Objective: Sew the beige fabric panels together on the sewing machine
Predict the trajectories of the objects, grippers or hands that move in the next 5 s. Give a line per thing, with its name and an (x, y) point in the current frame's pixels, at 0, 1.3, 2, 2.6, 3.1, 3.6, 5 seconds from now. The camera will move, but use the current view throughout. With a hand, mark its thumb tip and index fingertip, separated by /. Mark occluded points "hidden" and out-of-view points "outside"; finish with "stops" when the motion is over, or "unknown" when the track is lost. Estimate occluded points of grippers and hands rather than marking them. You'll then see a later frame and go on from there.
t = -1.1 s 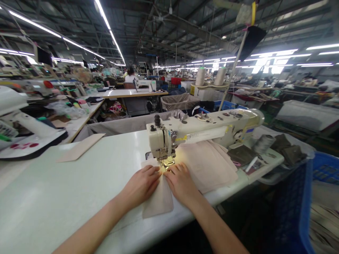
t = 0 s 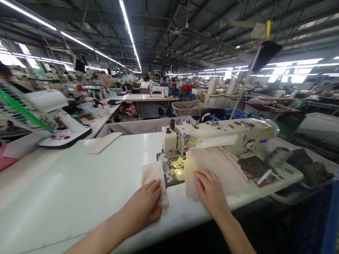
beige fabric panel: (154, 181) (133, 134) hidden hidden hidden hidden hidden
beige fabric panel: (213, 169) (210, 171) (212, 167) (206, 171) (153, 211) (154, 189) (156, 190)
left hand: (155, 208)/(164, 190) (125, 135)/(124, 136) (196, 180)/(206, 180) (180, 184)/(190, 184) (123, 241)/(135, 230) (136, 190)/(133, 200) (138, 193)/(134, 199)
right hand: (199, 179)/(193, 175) (196, 185)/(192, 187) (201, 182)/(198, 189) (203, 200)/(206, 177) (185, 224)/(172, 222) (174, 187)/(178, 178) (174, 188)/(171, 190)

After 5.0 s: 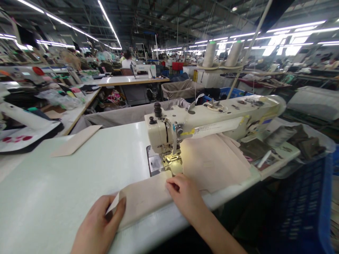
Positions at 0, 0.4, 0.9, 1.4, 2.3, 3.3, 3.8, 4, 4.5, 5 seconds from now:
beige fabric panel: (146, 196) (146, 196) (144, 197) (146, 201) (156, 172) (155, 165) (151, 160) (151, 160) (147, 147) (147, 145)
left hand: (125, 199)/(121, 205) (125, 199)/(122, 204) (122, 198)/(118, 197) (115, 202)/(115, 189) (157, 159)/(156, 155) (158, 154)/(160, 150) (163, 176)/(166, 176) (162, 179)/(167, 178) (158, 167)/(165, 163) (157, 167)/(163, 160)
right hand: (169, 184)/(165, 187) (170, 184)/(166, 187) (171, 184)/(166, 188) (172, 186)/(168, 188) (168, 189)/(164, 185) (166, 181)/(164, 179) (168, 180)/(164, 176) (167, 177)/(163, 174) (167, 176)/(163, 171) (168, 179)/(164, 174)

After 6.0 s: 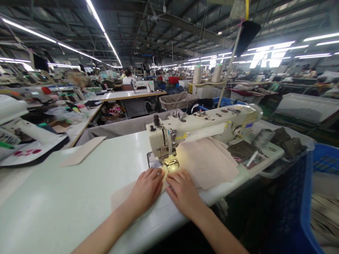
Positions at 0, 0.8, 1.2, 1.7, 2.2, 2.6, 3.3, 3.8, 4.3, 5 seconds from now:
beige fabric panel: (139, 194) (139, 189) (139, 180) (138, 171) (136, 170) (149, 185) (138, 190) (139, 183) (139, 182) (139, 172)
left hand: (161, 182)/(165, 176) (161, 181)/(166, 174) (164, 184)/(168, 179) (158, 171)/(164, 167) (156, 169)/(165, 167) (141, 167)/(145, 163) (161, 186)/(166, 179) (162, 178)/(166, 171) (162, 177)/(165, 170) (163, 180)/(167, 178)
right hand: (166, 187)/(164, 182) (166, 186)/(164, 180) (166, 182)/(164, 177) (164, 179)/(163, 174) (164, 188)/(160, 183) (177, 179)/(170, 175) (174, 190)/(167, 194) (172, 182)/(164, 185) (171, 182)/(165, 184) (170, 178)/(162, 175)

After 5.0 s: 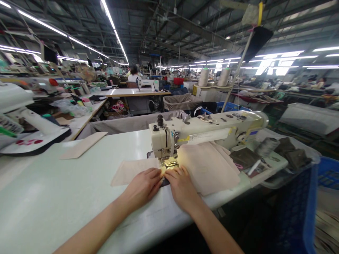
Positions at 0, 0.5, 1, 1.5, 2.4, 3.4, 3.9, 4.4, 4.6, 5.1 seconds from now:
beige fabric panel: (138, 171) (137, 164) (136, 164) (165, 206) (157, 185) (137, 134) stops
beige fabric panel: (208, 168) (208, 168) (208, 168) (208, 168) (208, 168) (203, 168) (183, 187) (150, 194) (150, 189) (148, 189)
left hand: (162, 182)/(166, 180) (159, 172)/(164, 168) (158, 171)/(164, 167) (161, 196)/(168, 190) (155, 178)/(162, 174) (163, 176)/(161, 181) (157, 201)/(168, 203) (130, 199)/(130, 205) (131, 193)/(130, 200) (128, 192)/(124, 200)
right hand: (169, 180)/(161, 177) (170, 179)/(162, 176) (171, 182)/(161, 179) (171, 193)/(165, 192) (164, 182)/(162, 182) (193, 183)/(197, 190) (168, 218)/(169, 207) (172, 194)/(168, 179) (172, 184)/(176, 169) (169, 186)/(165, 183)

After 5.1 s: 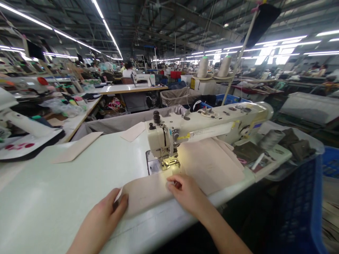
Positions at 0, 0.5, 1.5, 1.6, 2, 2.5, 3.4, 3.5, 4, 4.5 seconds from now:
beige fabric panel: (148, 192) (148, 191) (149, 195) (151, 193) (156, 176) (154, 169) (151, 165) (150, 163) (147, 153) (136, 189)
left hand: (127, 195)/(123, 203) (128, 195)/(123, 204) (125, 198)/(136, 188) (131, 195)/(141, 190) (157, 165)/(158, 162) (157, 160)/(159, 159) (161, 186)/(167, 181) (161, 183)/(166, 179) (156, 172)/(164, 168) (163, 194)/(168, 189)
right hand: (170, 186)/(166, 183) (171, 184)/(167, 185) (172, 186)/(168, 184) (171, 187)/(168, 185) (161, 195)/(162, 187) (161, 190)/(162, 181) (163, 187)/(162, 178) (163, 184)/(161, 176) (163, 185)/(162, 176) (168, 190)/(165, 185)

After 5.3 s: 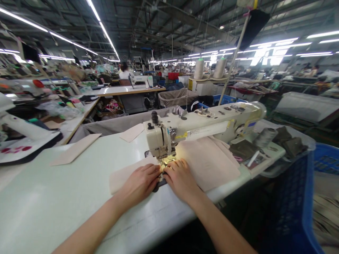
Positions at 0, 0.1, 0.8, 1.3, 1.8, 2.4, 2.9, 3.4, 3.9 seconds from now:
beige fabric panel: (135, 175) (135, 172) (132, 170) (146, 186) (144, 192) (136, 185) (134, 184) (135, 182) (134, 168)
left hand: (159, 178)/(164, 176) (158, 175)/(163, 172) (156, 170)/(162, 168) (136, 171)/(135, 170) (139, 182)/(141, 179) (159, 178)/(164, 171) (159, 178)/(164, 170) (163, 192)/(168, 186) (159, 173)/(163, 172)
right hand: (164, 175)/(164, 174) (163, 173)/(163, 171) (165, 187)/(160, 182) (179, 183)/(170, 180) (172, 199)/(166, 205) (171, 183)/(163, 186) (169, 182)/(164, 186) (172, 186)/(161, 183) (168, 174)/(161, 173)

